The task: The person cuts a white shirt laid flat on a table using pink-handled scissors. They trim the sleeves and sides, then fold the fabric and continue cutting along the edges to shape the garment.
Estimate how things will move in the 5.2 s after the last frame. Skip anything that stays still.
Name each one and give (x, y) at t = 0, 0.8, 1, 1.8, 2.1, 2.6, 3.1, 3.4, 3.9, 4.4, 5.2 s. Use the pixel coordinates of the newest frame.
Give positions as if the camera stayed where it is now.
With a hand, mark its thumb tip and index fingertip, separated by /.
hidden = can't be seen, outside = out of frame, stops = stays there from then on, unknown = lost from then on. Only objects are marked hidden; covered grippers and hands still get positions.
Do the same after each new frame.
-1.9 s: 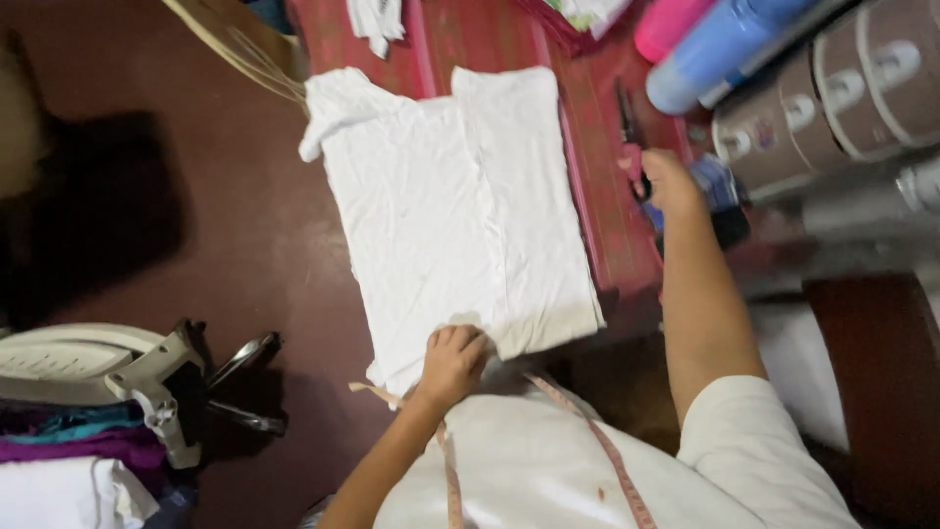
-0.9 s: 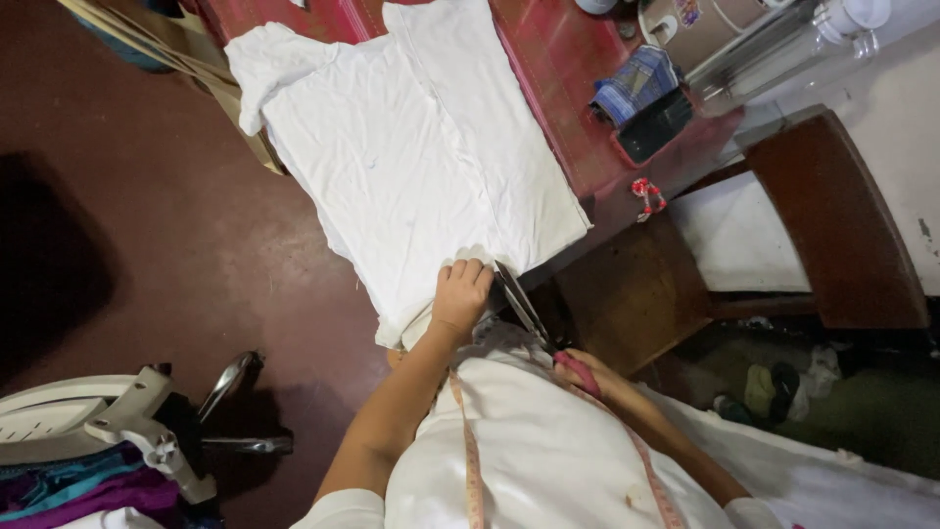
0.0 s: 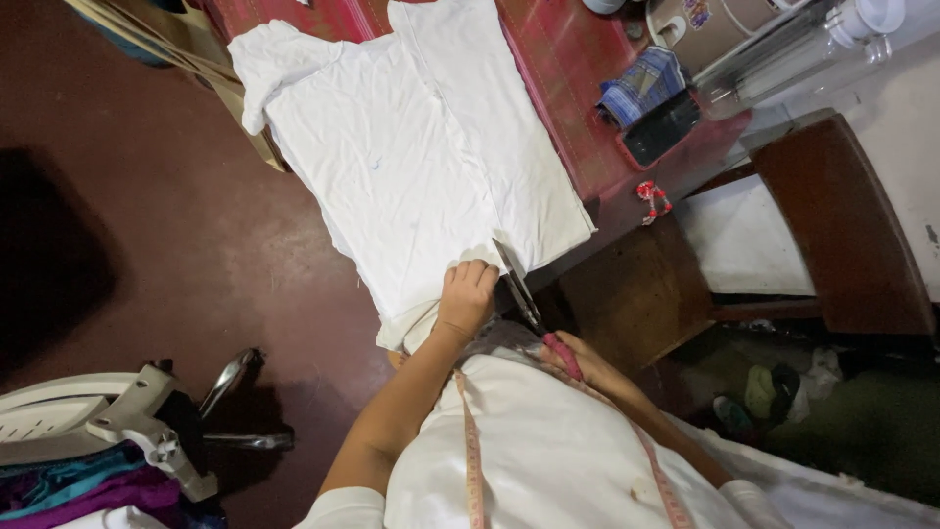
pink-handled scissors: (538, 323) (532, 317) (530, 315) (522, 291) (511, 269) (507, 260) (498, 229) (498, 226) (483, 193) (481, 185) (470, 147)
left hand: (490, 272)/(495, 271) (493, 276)/(494, 271) (495, 274)/(496, 274) (501, 277)/(501, 277) (502, 278)/(501, 275) (503, 280)/(503, 277) (505, 281)/(505, 275) (507, 280)/(504, 275) (515, 286)/(506, 276) (507, 276)/(503, 273) (506, 273)/(502, 272)
right hand: (534, 351)/(542, 335) (528, 355)/(547, 357) (525, 352)/(544, 352) (515, 330)/(534, 334) (505, 289)/(521, 298) (501, 287)/(520, 293) (490, 245)/(498, 255) (487, 256)/(505, 260) (475, 209)/(487, 225) (473, 211)/(494, 222) (459, 173)/(485, 180)

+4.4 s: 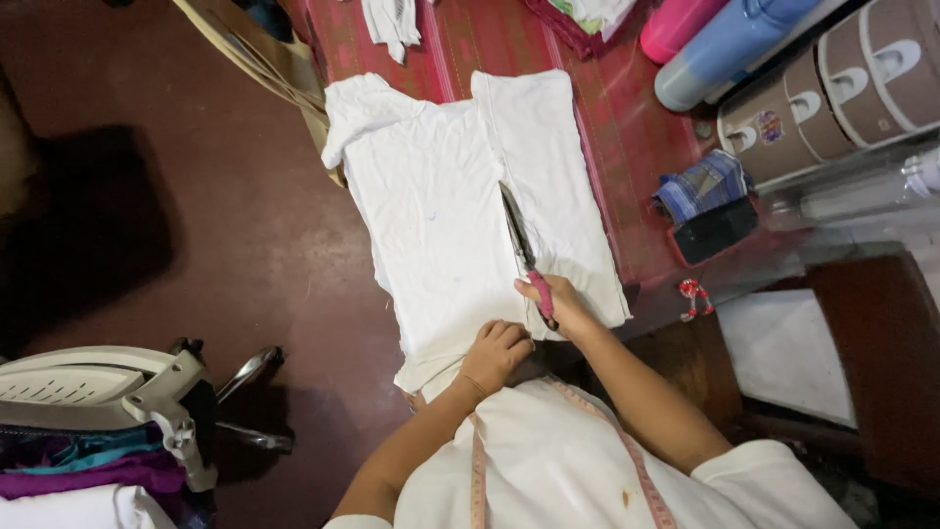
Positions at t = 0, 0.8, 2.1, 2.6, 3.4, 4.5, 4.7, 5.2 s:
pink-handled scissors: (526, 260) (523, 224) (488, 162) (486, 141) (508, 198) (503, 269) (514, 258) (597, 221)
white shirt: (438, 232) (436, 235) (429, 226) (429, 226) (429, 226) (422, 239) (432, 234) (474, 246)
left hand: (533, 350)/(530, 345) (533, 346)/(530, 344) (501, 321)/(492, 274) (502, 323)/(493, 273) (504, 324)/(497, 277) (447, 186)/(448, 149) (460, 173)/(459, 135) (495, 140)/(497, 114)
right hand: (513, 283)/(532, 297) (508, 247)/(531, 257) (471, 176)/(492, 194) (470, 150)/(488, 171) (498, 230)/(512, 233) (477, 288)/(506, 298) (496, 280)/(522, 283) (591, 256)/(613, 249)

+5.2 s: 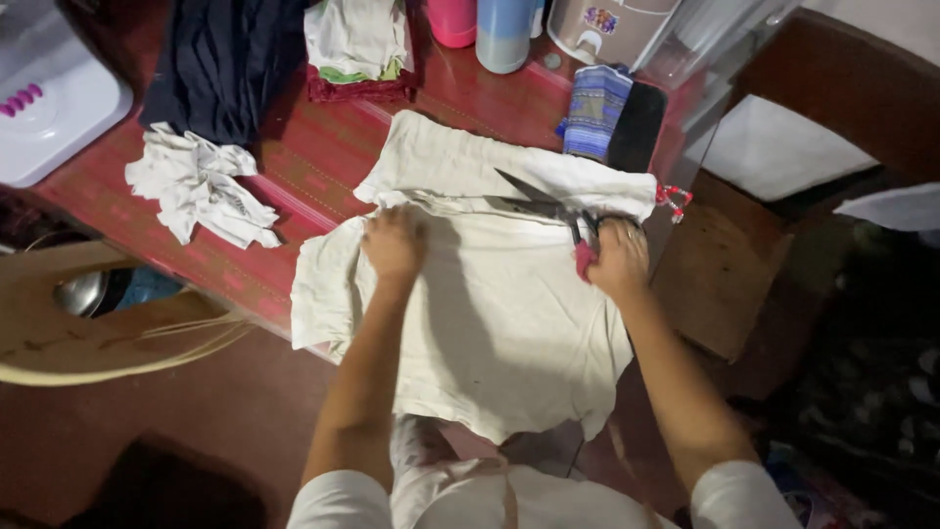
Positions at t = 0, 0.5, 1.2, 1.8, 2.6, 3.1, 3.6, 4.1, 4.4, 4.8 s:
pink-handled scissors: (566, 215) (537, 323) (368, 427) (310, 435) (316, 400) (314, 405) (308, 407) (339, 384) (320, 385) (307, 376)
white shirt: (485, 309) (452, 313) (447, 312) (449, 311) (437, 321) (430, 321) (434, 321) (414, 326) (412, 318) (405, 321)
left hand: (426, 228)/(408, 208) (349, 301)/(349, 256) (300, 337)/(309, 337) (308, 340)/(311, 343) (305, 358)/(305, 356) (300, 354)/(303, 355) (309, 355)/(310, 355) (301, 358)/(301, 355) stops
right hand: (587, 247)/(600, 227) (533, 368)/(548, 374) (364, 462)/(363, 479) (283, 456)/(291, 458) (283, 407)/(302, 411) (279, 411)/(298, 416) (288, 411)/(284, 420) (313, 394)/(326, 397) (289, 398)/(299, 411) (283, 394)/(295, 400)

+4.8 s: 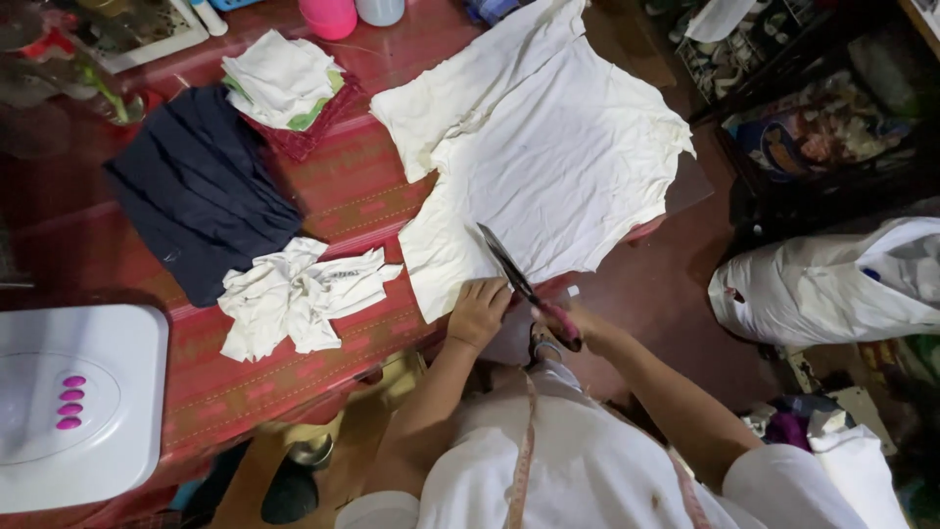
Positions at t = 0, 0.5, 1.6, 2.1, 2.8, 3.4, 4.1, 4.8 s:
pink-handled scissors: (529, 292) (519, 276) (496, 249) (502, 239) (482, 222) (479, 215) (555, 267) (754, 244)
white sleeve piece: hidden hidden (458, 278) (469, 269) (467, 271) (470, 270) (326, 244) (384, 234)
left hand: (508, 292)/(508, 292) (507, 292)/(508, 292) (472, 242)/(435, 213) (449, 226)/(423, 202) (449, 228)/(419, 205) (453, 229)/(419, 209) (275, 215)/(247, 188) (565, 205)/(522, 191)
right hand: (534, 313)/(537, 320) (513, 297)/(530, 306) (485, 266)/(497, 265) (501, 257)/(511, 264) (484, 253)/(503, 255) (478, 238)/(495, 242) (561, 286)/(557, 299) (762, 267)/(775, 270)

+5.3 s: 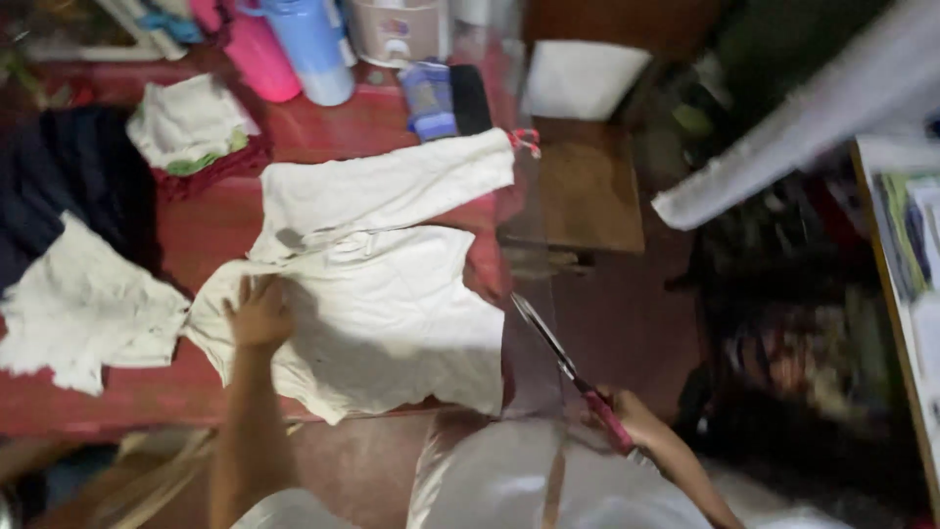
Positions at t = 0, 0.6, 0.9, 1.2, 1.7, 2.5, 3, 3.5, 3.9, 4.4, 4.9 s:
pink-handled scissors: (579, 382) (524, 262) (515, 272) (533, 232) (517, 240) (515, 252) (490, 254) (483, 259) (479, 257) (468, 283) (455, 295)
white shirt: (374, 320) (350, 321) (363, 322) (366, 327) (367, 329) (373, 330) (369, 332) (369, 340) stops
left hand: (285, 305)/(283, 279) (497, 288)/(455, 276) (530, 325)/(497, 313) (500, 300)/(484, 304) (482, 301)/(480, 299) (485, 294)/(482, 293) (486, 295)/(483, 295) (485, 295)/(481, 296) stops
right hand: (579, 417)/(594, 412) (564, 296)/(573, 268) (552, 279)/(554, 262) (568, 223)/(564, 213) (544, 234)/(540, 226) (542, 249)/(548, 231) (517, 242)/(516, 226) (516, 248)/(507, 228) (507, 247)/(496, 230) (495, 271)/(487, 251) (475, 281)/(466, 262)

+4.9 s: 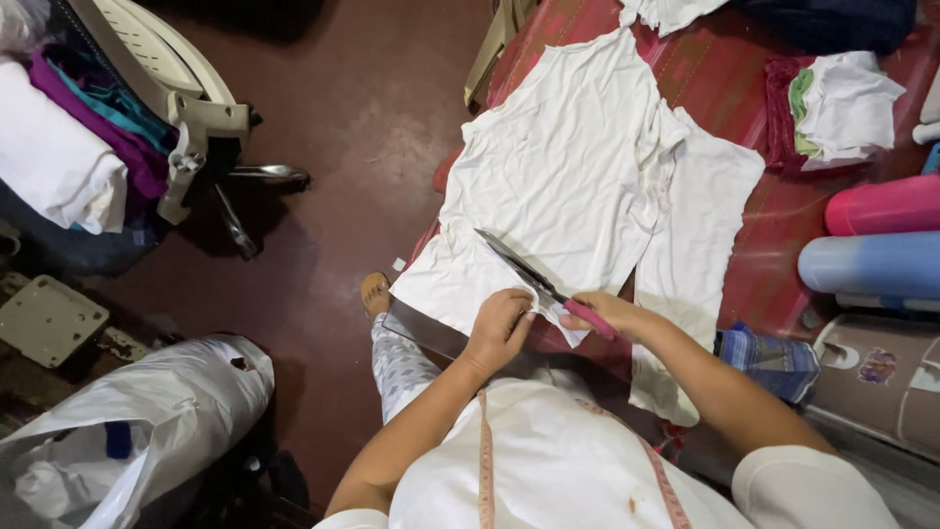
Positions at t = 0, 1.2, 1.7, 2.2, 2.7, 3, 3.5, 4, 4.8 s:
pink-handled scissors: (546, 289) (522, 277) (505, 249) (505, 245) (506, 244) (508, 233) (555, 205) (546, 210) (536, 220)
white sleeve piece: hidden (452, 285) (452, 281) (451, 278) (458, 279) (443, 307) (364, 169) (527, 51) outside
left hand: (534, 311)/(532, 310) (538, 314)/(531, 316) (534, 316)/(528, 317) (534, 315)/(529, 316) (536, 308)/(531, 309) (398, 291)/(402, 286) (340, 161)/(367, 156) (514, 14)/(590, 16) outside
right hand: (553, 317)/(574, 319) (525, 311)/(538, 314) (515, 281)/(541, 275) (511, 274)/(542, 273) (509, 277)/(532, 269) (514, 280)/(529, 272) (519, 223)/(540, 244) (524, 245)/(530, 247) (509, 234)/(515, 244)

